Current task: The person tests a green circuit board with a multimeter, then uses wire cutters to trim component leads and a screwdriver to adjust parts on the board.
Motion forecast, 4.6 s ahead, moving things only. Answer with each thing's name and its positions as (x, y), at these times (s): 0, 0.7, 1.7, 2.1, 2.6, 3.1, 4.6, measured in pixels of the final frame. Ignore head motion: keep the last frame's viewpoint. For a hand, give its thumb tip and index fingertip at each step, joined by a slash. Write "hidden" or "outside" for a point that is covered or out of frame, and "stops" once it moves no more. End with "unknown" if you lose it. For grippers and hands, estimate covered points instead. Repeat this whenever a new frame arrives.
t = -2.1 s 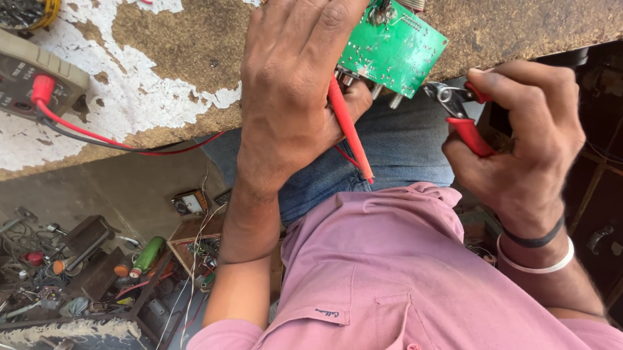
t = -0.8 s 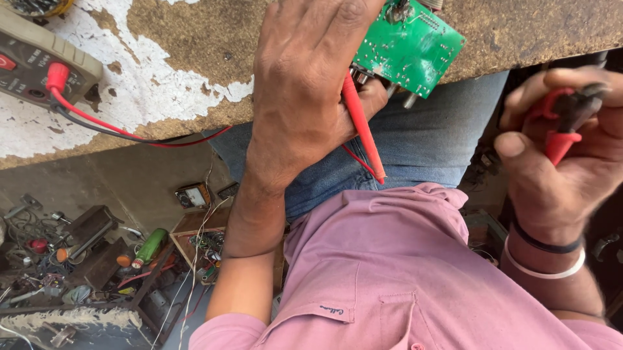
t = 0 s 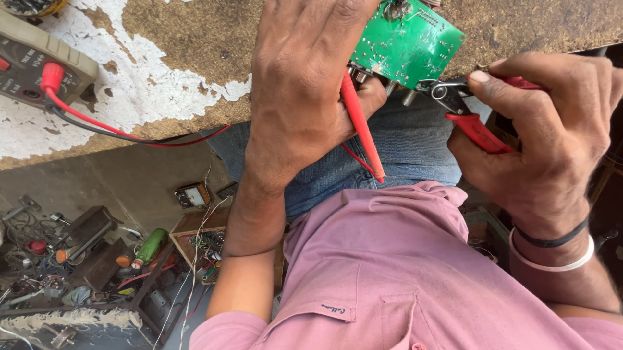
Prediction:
red-handled wire cutters: (461, 105) (501, 148) (510, 123) (492, 86) (488, 82) (580, 81) (504, 70)
red multimeter probe: (359, 122) (353, 125) (358, 117) (353, 116) (354, 119) (352, 121) (347, 116)
left hand: (358, 86)/outside (363, 84)/outside (367, 75)/outside (355, 77)/outside (355, 80)/outside (349, 81)/outside (359, 74)/outside
right hand: (494, 122)/(484, 101) (461, 147)/(493, 111) (473, 126)/(539, 95) (512, 98)/(523, 82) (519, 92)/(525, 81) (513, 98)/(565, 67) (506, 85)/(544, 57)

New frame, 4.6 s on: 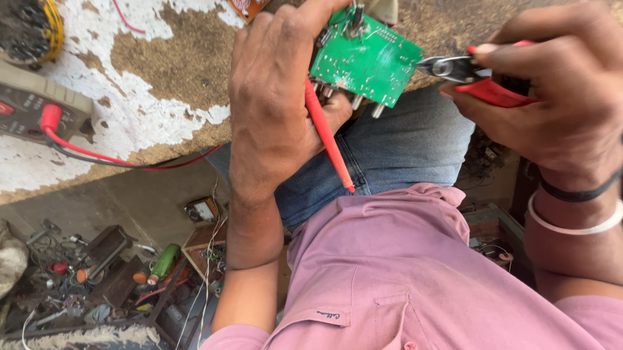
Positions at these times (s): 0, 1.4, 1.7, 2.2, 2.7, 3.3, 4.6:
red-handled wire cutters: (473, 76) outside outside outside outside (461, 137) (482, 88)
green circuit board with ribbon cable: (366, 60) (357, 60) (369, 62) (383, 84) (374, 82) (420, 80) (426, 59)
red multimeter probe: (325, 132) (316, 122) (324, 113) (337, 142) (327, 138) (354, 114) (368, 108)
left hand: (335, 91)/(334, 11) (326, 91)/outside (345, 89)/outside (358, 108)/(361, 19) (346, 109)/(355, 24) (375, 121)/outside (377, 98)/outside
right hand: (478, 90)/(507, 63) outside outside outside outside (446, 136)/(474, 121) (479, 102)/(514, 68)

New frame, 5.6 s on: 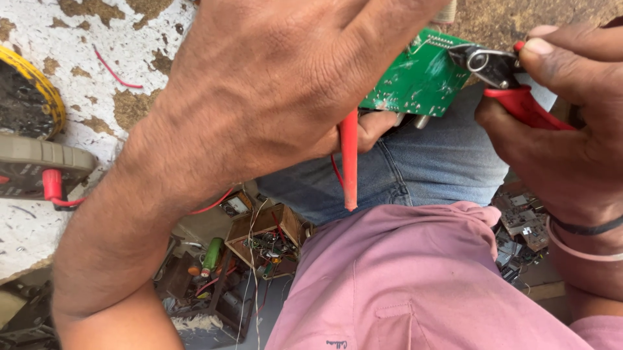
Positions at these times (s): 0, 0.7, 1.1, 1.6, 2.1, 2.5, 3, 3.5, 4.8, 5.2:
red-handled wire cutters: (506, 82) (505, 79) (506, 76) (530, 81) (525, 178) (422, 222) (564, 143) (472, 139) (451, 132) (440, 130)
green circuit board with ribbon cable: (414, 75) (415, 77) (415, 80) (417, 88) (409, 92) (409, 92) (409, 92) (423, 85) (408, 86) (410, 84)
red multimeter probe: (349, 148) (344, 147) (344, 152) (343, 156) (324, 208) (307, 268) (329, 206) (360, 155) (352, 159) (353, 162)
left hand: (357, 113)/outside (372, 117)/outside (369, 121)/outside (352, 117)/outside (395, 168)/(394, 69) (419, 235)/(422, 192) (402, 171)/(388, 55) (360, 153)/(388, 33) (353, 146)/(376, 33) (348, 144)/(370, 35)
right hand: (498, 95)/(539, 65) (514, 85)/(545, 64) (507, 85)/(540, 57) (505, 102)/(558, 58) (563, 197)/(497, 163) (455, 246)/(394, 198) (502, 171)/(564, 108) (474, 127)/(477, 100) (453, 131)/(454, 119) (449, 135)/(441, 116)

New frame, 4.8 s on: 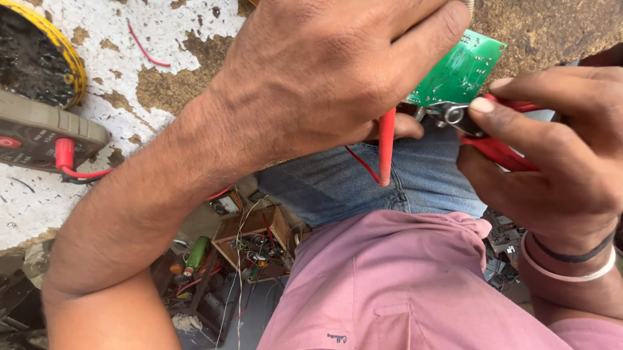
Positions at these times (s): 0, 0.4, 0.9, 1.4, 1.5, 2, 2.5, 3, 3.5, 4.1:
red-handled wire cutters: (477, 126) (468, 123) (464, 122) (478, 134) (480, 133) (474, 121) (477, 119) (468, 148) (473, 130) (501, 158)
green circuit board with ribbon cable: (454, 70) (455, 69) (450, 67) (450, 68) (451, 67) (456, 69) (457, 66) (448, 75) (455, 72) (462, 56)
red multimeter probe: (386, 139) (387, 142) (382, 144) (384, 142) (385, 142) (386, 146) (385, 142) (382, 143) (384, 141) (411, 134)
left hand: (385, 129)/(435, 13) (381, 126)/(428, 15) (380, 118)/(424, 13) (384, 121)/(425, 17) (385, 121)/(426, 17) (387, 117)/(426, 23) (384, 125)/(427, 17) (384, 128)/(434, 18) (380, 124)/(435, 19) (399, 130)/(437, 3)
right hand: (476, 127)/(485, 111) (472, 131)/(473, 108) (466, 133)/(468, 107) (475, 142)/(483, 117) (472, 140)/(484, 119) (479, 130)/(478, 104) (480, 131)/(488, 114) (468, 163)/(477, 146) (478, 135)/(484, 121) (463, 170)/(517, 127)

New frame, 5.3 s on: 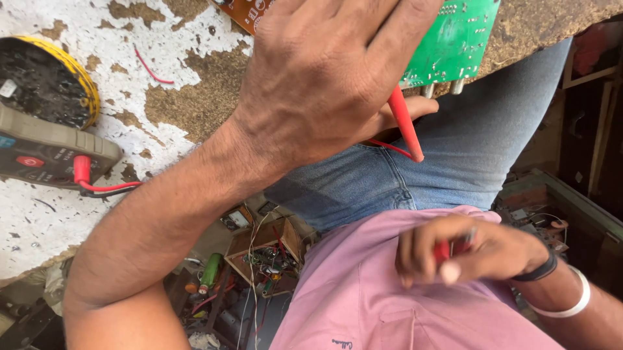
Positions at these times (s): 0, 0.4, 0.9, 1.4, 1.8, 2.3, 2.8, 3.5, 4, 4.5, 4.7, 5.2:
red-handled wire cutters: (452, 249) (448, 167) (433, 157) (429, 151) (432, 151) (428, 149) (425, 161) (455, 163) outside (456, 314) (419, 294) (422, 258)
green circuit board with ribbon cable: (450, 41) (470, 43) (481, 69) (484, 64) (479, 68) (481, 68) (479, 78) (471, 70) (449, 75) (443, 76) (443, 74) (440, 85)
red multimeter probe: (403, 119) (410, 119) (422, 129) (430, 131) (424, 136) (424, 137) (416, 152) (409, 136) (397, 137) (391, 139) (391, 138) (389, 143)
left hand: (403, 112)/outside (433, 101)/outside (433, 115)/(471, 19) (453, 100)/(469, 19) (444, 101)/(460, 22) (453, 108)/(460, 25) (448, 114)/(463, 26) (427, 112)/(464, 16) (406, 81)/(443, 16) (397, 94)/(428, 31) (393, 85)/(418, 33) (400, 112)/(426, 35)
right hand: (449, 275)/(428, 274) (460, 189)/(412, 201) (446, 179)/(396, 187) (440, 170)/(397, 184) (450, 173)/(405, 184) (440, 174)/(407, 186) (436, 190)/(410, 207) (460, 187)/(427, 186) outside/(610, 160) outside/(442, 323) outside/(407, 299) (424, 278)/(400, 243)

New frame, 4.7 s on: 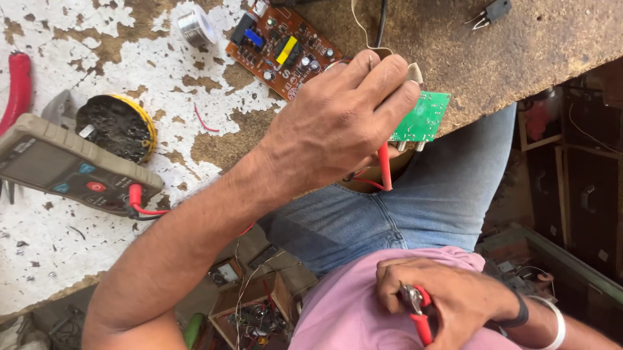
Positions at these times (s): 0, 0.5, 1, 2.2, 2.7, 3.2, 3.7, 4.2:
red-handled wire cutters: (417, 306) (417, 271) (505, 146) (466, 134) (470, 136) (464, 129) stops
green circuit board with ribbon cable: (419, 117) (417, 124) (422, 123) (430, 112) (433, 110) (430, 105) stops
red multimeter probe: (385, 163) (383, 167) (389, 166) (399, 157) (401, 158) (397, 154) stops
left hand: (384, 125)/(399, 90) (390, 144)/(404, 91) (393, 141)/(414, 86) (408, 133)/(421, 76) (394, 127)/(419, 75) (402, 137)/(424, 67) (393, 128)/(413, 80) (394, 128)/(416, 74)
right hand: outside/(407, 312) (420, 289)/(397, 260) (502, 151)/(516, 100) (491, 140)/(481, 107) (490, 145)/(489, 120) (497, 133)/(494, 121) (494, 139)/(492, 125) (495, 137)/(493, 129)

